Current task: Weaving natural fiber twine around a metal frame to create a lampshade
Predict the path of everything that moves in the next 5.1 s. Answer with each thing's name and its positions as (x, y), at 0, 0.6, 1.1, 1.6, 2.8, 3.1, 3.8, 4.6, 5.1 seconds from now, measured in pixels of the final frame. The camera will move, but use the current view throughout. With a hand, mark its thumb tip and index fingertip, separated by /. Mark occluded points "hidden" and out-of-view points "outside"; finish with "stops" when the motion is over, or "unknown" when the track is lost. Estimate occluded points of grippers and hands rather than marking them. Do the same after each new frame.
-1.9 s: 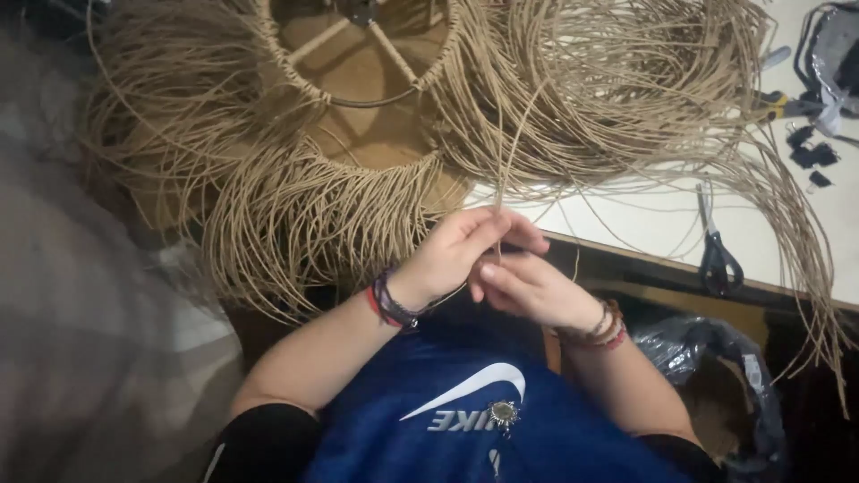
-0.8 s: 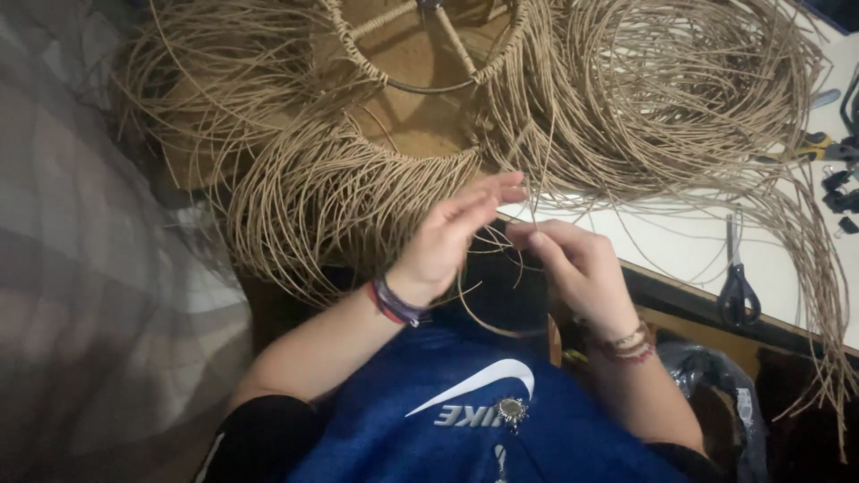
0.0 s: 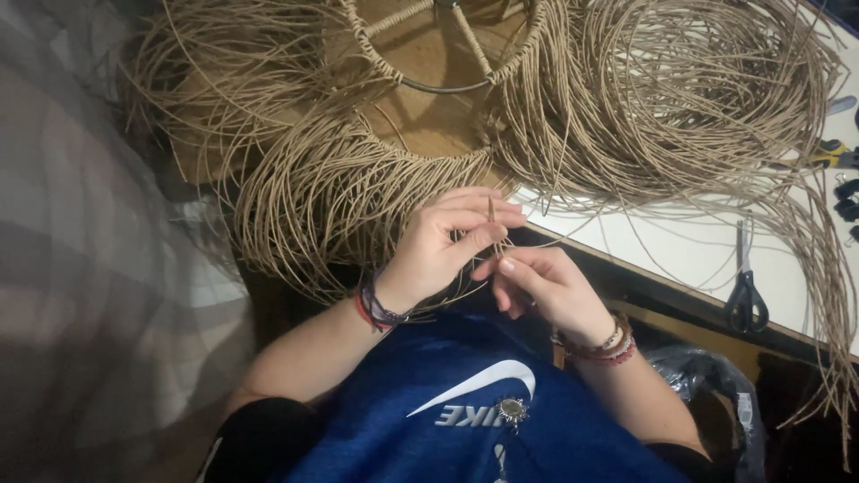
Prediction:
tan twine strand: (499, 250) (472, 237) (502, 279) (487, 255) (488, 164) (455, 87) (487, 126) (448, 149) (456, 114)
left hand: (512, 232)/(520, 230) (410, 181)/(411, 180) (450, 283)/(472, 273) (479, 271)/(481, 247) (434, 225)/(419, 157) (433, 147)/(436, 103) (478, 109)/(480, 113) (382, 93)/(346, 124) (416, 100)/(436, 146)
right hand: (500, 259)/(479, 280) (532, 277)/(525, 276) (541, 289)/(537, 294) (485, 262)/(486, 263) (513, 157)/(496, 161) (464, 73)/(469, 79) (479, 155)/(498, 157) (477, 137)/(472, 144) (463, 136)/(456, 130)

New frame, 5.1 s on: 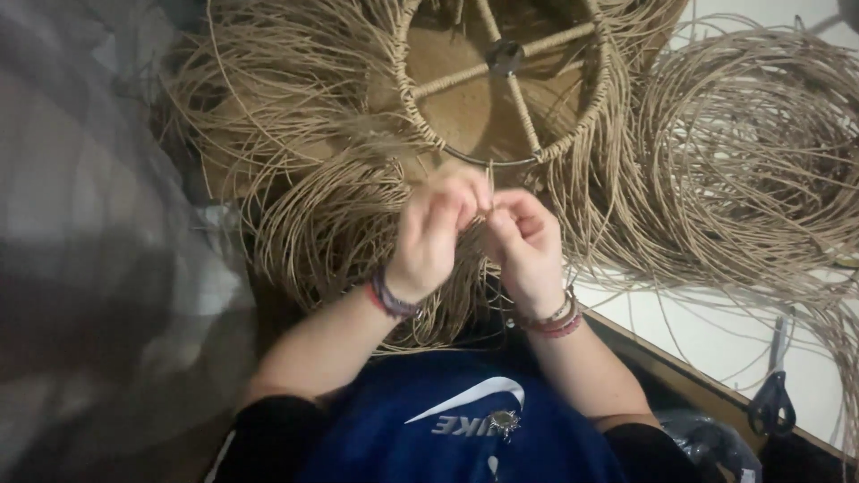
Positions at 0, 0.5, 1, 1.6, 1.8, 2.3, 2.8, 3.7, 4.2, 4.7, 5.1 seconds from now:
tan twine strand: (490, 195) (483, 164) (458, 192) (392, 164) (358, 186) hidden hidden hidden hidden hidden hidden
tan twine strand: hidden hidden hidden hidden hidden hidden (734, 248) (687, 319) (611, 374) (582, 398) (549, 328)
left hand: (449, 191)/(464, 230) (425, 1)/(419, 65) (477, 237)/(463, 288) (389, 190)/(377, 222) (348, 209)/(357, 229) (543, 345)/(531, 362) (718, 198)/(733, 213) (622, 384)/(607, 359) (643, 318)/(651, 344) (543, 271)/(574, 279) (530, 285)/(560, 283)
right hand: (494, 211)/(486, 201) (494, 217)/(494, 224) (465, 263)/(470, 268) (440, 157)/(477, 173) (439, 156)/(478, 172) (557, 303)/(558, 296) (791, 315)/(785, 273) (685, 330)/(647, 320) (749, 325)/(710, 279) (699, 313)/(661, 320) (572, 354)/(563, 388)

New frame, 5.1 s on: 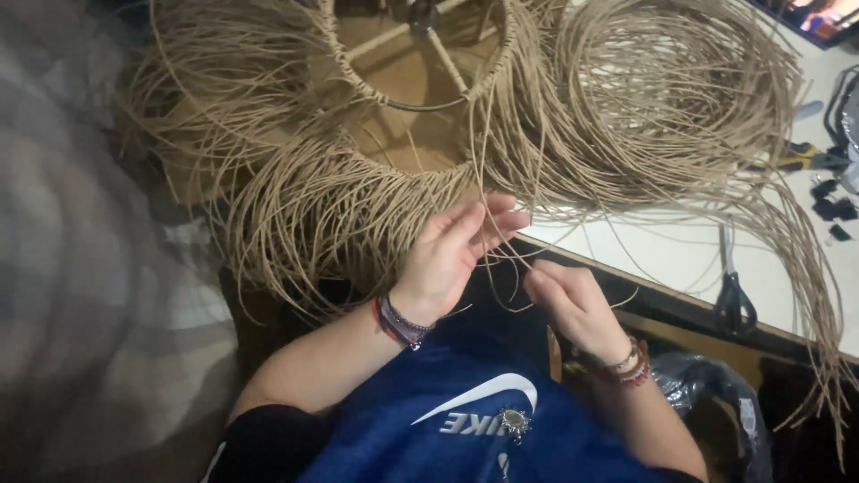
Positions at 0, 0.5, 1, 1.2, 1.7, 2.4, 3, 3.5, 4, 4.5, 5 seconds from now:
tan twine strand: (507, 246) (487, 246) (450, 227) (441, 234) (473, 272) (467, 255) (444, 241) (460, 244) (445, 100) (451, 142) (465, 167)
left hand: (481, 203)/(507, 197) (464, 204)/(490, 218) (427, 186)/(450, 189) (416, 185)/(439, 194) (465, 276)/(488, 232) (424, 263)/(441, 252) (376, 238)/(393, 228) (407, 264)/(410, 213) (429, 182)/(435, 148) (443, 164)/(437, 174) (447, 184)/(462, 185)
right hand: (535, 269)/(534, 306) (519, 273)/(524, 310) (469, 251)/(461, 235) (453, 246)/(440, 249) (475, 276)/(477, 286) (495, 260)/(497, 259) (503, 256)/(497, 249) (489, 237)/(493, 237) (457, 107)/(450, 103) (464, 124)/(474, 64) (479, 193)/(468, 177)

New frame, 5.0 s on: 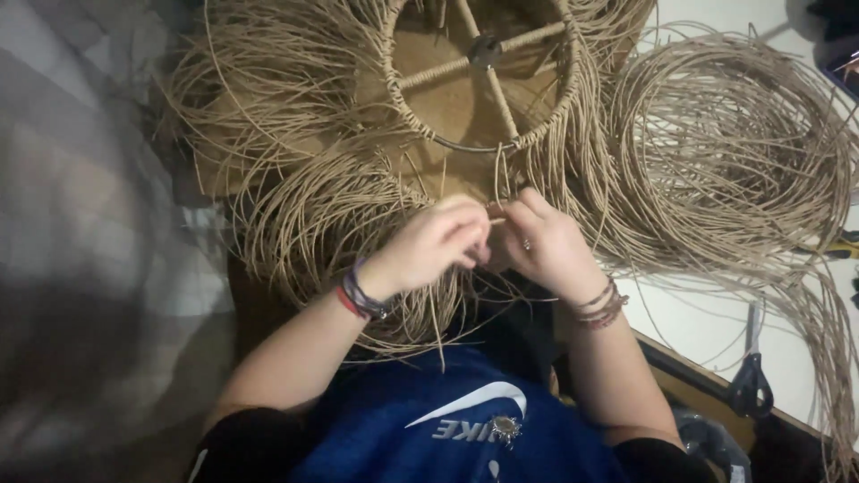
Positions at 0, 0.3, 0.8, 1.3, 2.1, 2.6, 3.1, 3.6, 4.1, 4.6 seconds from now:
tan twine strand: (497, 208) (505, 185) (489, 173) (497, 213) (466, 179) (468, 153) (449, 174) (417, 168) (350, 189) (419, 152)
left hand: (477, 226)/(492, 227) (503, 192)/(504, 191) (472, 158)/(492, 149) (482, 296)/(447, 247) (429, 126)/(439, 174) outside/(409, 54) (392, 162)/(428, 231) (413, 188)/(403, 222) (285, 222)/(276, 269) (421, 151)/(412, 150)
right hand: (507, 235)/(498, 216) (502, 213)/(514, 219) (510, 201)/(508, 201) (504, 204)/(499, 220) (490, 199)/(484, 191) (484, 212)/(486, 217) (456, 240)/(446, 241) (440, 150)/(467, 149) (445, 148)/(463, 154) (432, 145)/(452, 153)

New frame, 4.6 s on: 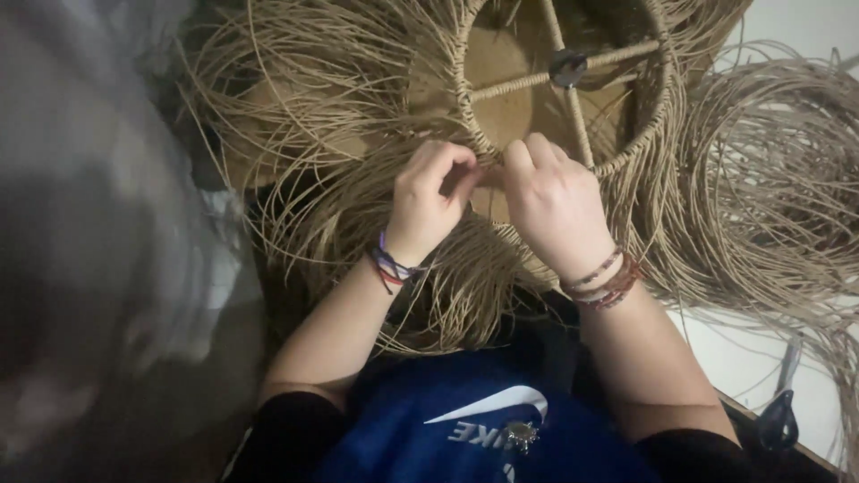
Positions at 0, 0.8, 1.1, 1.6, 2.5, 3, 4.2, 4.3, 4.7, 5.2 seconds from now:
tan twine strand: (481, 169) (419, 154) (391, 143) hidden hidden hidden hidden hidden hidden hidden
tan twine strand: hidden hidden hidden hidden (706, 332) (688, 384) (597, 337) (589, 332) (626, 293) (594, 326)
left hand: (480, 167)/(473, 167) (383, 145)/(427, 119) (311, 119)/(357, 102) (620, 315)/(648, 309) (679, 353)/(692, 346) (639, 414)/(642, 406) (579, 254)/(626, 256) (549, 211)/(582, 235) (506, 200)/(560, 214) (596, 356)/(607, 357)
right hand: (497, 165)/(519, 176) (498, 165)/(503, 156) (494, 166)/(499, 141) (625, 289)/(631, 268) (818, 352)/(772, 288) (734, 216)/(704, 193) (596, 349)/(564, 369) (606, 352)/(569, 359) (731, 322)/(692, 301) (600, 328)/(575, 334)

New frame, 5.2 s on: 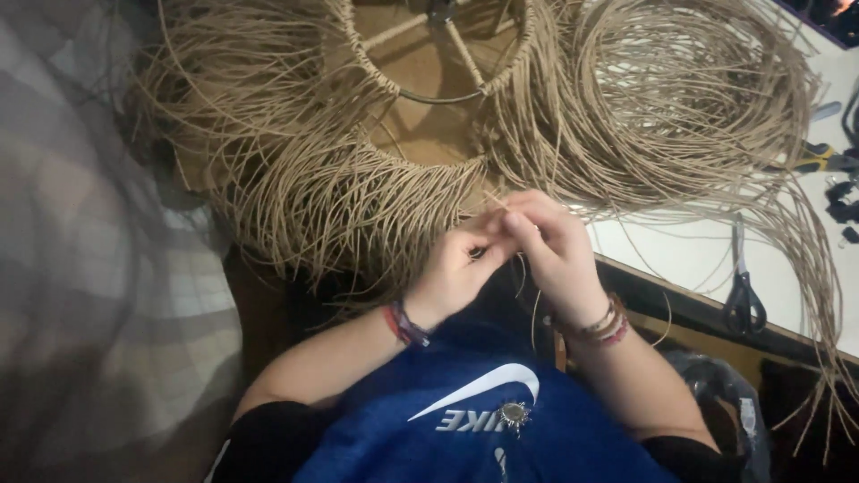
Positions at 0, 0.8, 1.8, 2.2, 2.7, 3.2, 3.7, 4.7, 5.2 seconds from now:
tan twine strand: (507, 215) (434, 200) (492, 203) (461, 187) (447, 189) (437, 192) (455, 124) (483, 114) (467, 147)
left hand: (516, 241)/(527, 242) (337, 149)/(354, 141) (488, 238)/(495, 151) (428, 187)/(430, 193) (411, 182)/(405, 197) (394, 186)/(393, 202) (442, 173)/(445, 169) (477, 80)/(471, 95) (443, 155)/(452, 129)
right hand: (509, 212)/(495, 228) (521, 245)/(509, 252) (479, 215)/(485, 214) (492, 194)/(489, 198) (496, 200)/(488, 208) (484, 207)/(476, 203) (470, 104)/(451, 86) (483, 130)/(488, 109) (468, 153)/(463, 164)

